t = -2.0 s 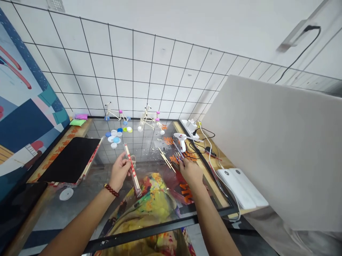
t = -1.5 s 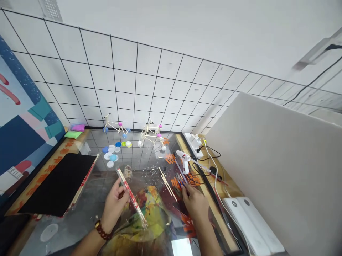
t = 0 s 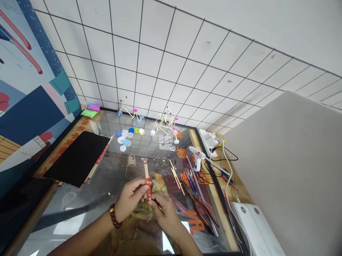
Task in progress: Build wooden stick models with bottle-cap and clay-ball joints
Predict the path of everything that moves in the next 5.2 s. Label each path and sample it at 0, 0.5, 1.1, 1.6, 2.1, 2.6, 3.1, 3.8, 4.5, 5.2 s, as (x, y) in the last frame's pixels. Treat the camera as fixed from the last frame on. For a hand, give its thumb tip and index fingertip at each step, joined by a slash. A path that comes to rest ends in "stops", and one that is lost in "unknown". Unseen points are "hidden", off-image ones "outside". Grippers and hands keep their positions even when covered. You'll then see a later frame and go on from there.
wooden chopsticks: (148, 185) (145, 177) (145, 178) (143, 177) (141, 183) (139, 181) (139, 180) (145, 180) (143, 181) (130, 184)
red-printed clear chopstick wrapper: (149, 189) (146, 181) (146, 181) (144, 180) (144, 188) (141, 184) (142, 184) (149, 183) (146, 184) (130, 188)
left hand: (149, 186)/(150, 186) (150, 187)/(147, 190) (148, 186)/(145, 192) (148, 187)/(145, 193) (144, 181)/(145, 182) (134, 170)/(135, 169) (128, 165)/(125, 162) (134, 169)/(130, 169) (134, 169)/(138, 170) (133, 170)/(136, 169)
right hand: (150, 200)/(146, 204) (149, 200)/(149, 204) (147, 204)/(150, 205) (151, 202)/(153, 203) (150, 204)/(154, 206) (155, 197)/(153, 204) (153, 199)/(150, 197) (161, 192)/(158, 191) (155, 195)/(153, 192) (178, 183)/(177, 183)

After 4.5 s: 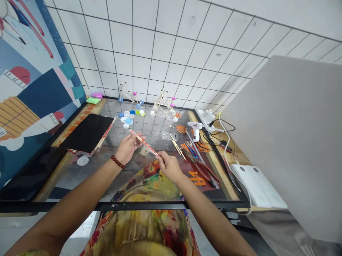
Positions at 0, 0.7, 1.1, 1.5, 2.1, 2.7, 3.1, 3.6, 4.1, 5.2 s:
wooden chopsticks: (145, 144) (134, 146) (129, 146) (125, 147) (139, 150) (136, 149) (139, 146) (143, 142) (121, 135) (138, 149)
red-printed clear chopstick wrapper: (148, 147) (134, 149) (129, 151) (124, 151) (140, 154) (138, 152) (142, 150) (148, 152) (160, 146) (234, 163)
left hand: (136, 132)/(140, 135) (136, 132)/(139, 135) (134, 134)/(132, 132) (135, 135)/(130, 129) (140, 139)/(136, 136) (127, 128)/(129, 128) (131, 131)/(135, 134) (145, 140)/(148, 144) (110, 125)/(113, 127) (134, 134)/(136, 133)
right hand: (157, 156)/(156, 157) (177, 147)/(177, 148) (178, 148)/(178, 150) (174, 147)/(174, 144) (171, 148)/(169, 147) (146, 166)/(142, 162) (150, 163)/(145, 160) (152, 160)/(147, 156) (176, 147)/(174, 151) (154, 151)/(153, 152)

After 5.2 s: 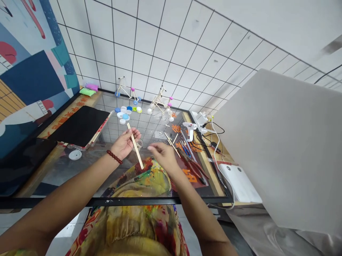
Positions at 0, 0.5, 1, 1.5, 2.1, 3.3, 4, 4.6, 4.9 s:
wooden chopsticks: (135, 146) (144, 142) (143, 142) (136, 139) (141, 161) (138, 147) (134, 149) (136, 152) (135, 153)
red-handled pliers: (194, 167) (194, 167) (194, 167) (194, 167) (194, 167) hidden (197, 164) (166, 157) (161, 156)
left hand: (132, 131)/(134, 130) (146, 139)/(146, 137) (145, 137)/(144, 135) (137, 131)/(135, 131) (153, 155)/(152, 154) (149, 141)/(149, 143) (143, 139)/(145, 143) (147, 143)/(149, 147) (146, 142)/(148, 146)
right hand: (152, 148)/(151, 149) (142, 154)/(144, 159) (145, 153)/(147, 157) (144, 157)/(148, 160) (156, 145)/(153, 147) (175, 153)/(179, 152) (191, 161)/(193, 170) (164, 168)/(162, 165) (160, 168)/(158, 165)

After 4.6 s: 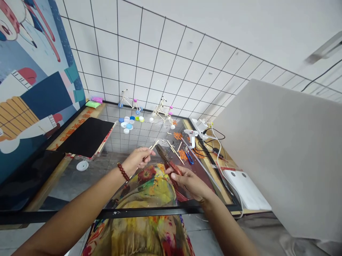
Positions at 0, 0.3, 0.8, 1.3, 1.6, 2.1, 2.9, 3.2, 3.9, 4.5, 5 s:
right hand: (170, 175)/(167, 173) (167, 176)/(164, 173) (166, 176)/(165, 174) (168, 177)/(164, 173) (166, 177)/(166, 178) (167, 178)/(167, 180) (168, 180)/(171, 183) (169, 180)/(168, 181) (168, 178)/(168, 180) (170, 177)/(168, 178) (170, 174)/(167, 175)

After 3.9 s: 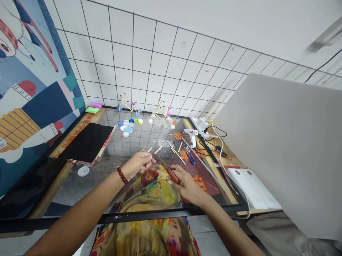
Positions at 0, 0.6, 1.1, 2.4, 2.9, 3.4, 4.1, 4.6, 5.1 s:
wooden chopsticks: (140, 165) (141, 166) (140, 167) (142, 158) (138, 163) (143, 168) stops
red-handled pliers: (169, 171) (171, 172) (170, 171) (165, 153) (174, 146) (160, 167) (167, 146) (161, 149) (159, 152)
short cut chopstick piece: hidden hidden hidden hidden hidden (147, 143) (158, 162) (149, 162) (155, 162)
left hand: (155, 156)/(154, 163) (156, 155)/(155, 164) (154, 157)/(154, 163) (151, 148)/(151, 153) (149, 148)/(149, 155) (149, 148)/(151, 150) (162, 163)/(163, 165) (155, 154)/(154, 159) (158, 156)/(155, 158)
right hand: (169, 181)/(169, 182) (170, 179)/(169, 180) (171, 176)/(168, 177) (168, 158)/(166, 158) (172, 161)/(172, 164) (173, 177)/(167, 181) (161, 154)/(160, 155) (158, 157)/(156, 155) (154, 161)/(154, 161)

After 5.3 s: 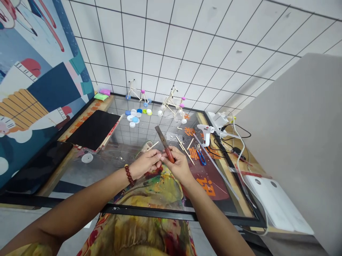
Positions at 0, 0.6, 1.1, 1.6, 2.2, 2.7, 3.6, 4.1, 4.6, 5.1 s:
red-handled pliers: (166, 147) (169, 147) (159, 152) (158, 153) (157, 154) (155, 155) (152, 155) (167, 152) (170, 153) (167, 154)
blue utility knife: (201, 156) (201, 156) (201, 156) (201, 156) (201, 156) (201, 156) (201, 156) (201, 156) (201, 156) (199, 150)
short cut chopstick piece: (160, 156) (153, 145) (146, 140) (147, 142) (147, 142) (147, 139) (146, 139) (144, 139) (148, 145) (150, 146)
left hand: (165, 154)/(161, 160) (158, 145)/(156, 150) (152, 139)/(152, 140) (153, 140)/(152, 141) (152, 141)/(151, 142) (151, 139)/(152, 140) (148, 139)/(150, 140) (149, 137)/(148, 140) (151, 140)/(151, 140) (152, 141)/(153, 142)
right hand: (160, 157)/(160, 158) (165, 157)/(163, 153) (162, 162)/(159, 157) (163, 163)/(159, 159) (163, 163)/(160, 160) (161, 163)/(163, 166) (163, 165)/(158, 162) (168, 159)/(168, 152) (170, 157)/(174, 150) (193, 150)/(195, 151)

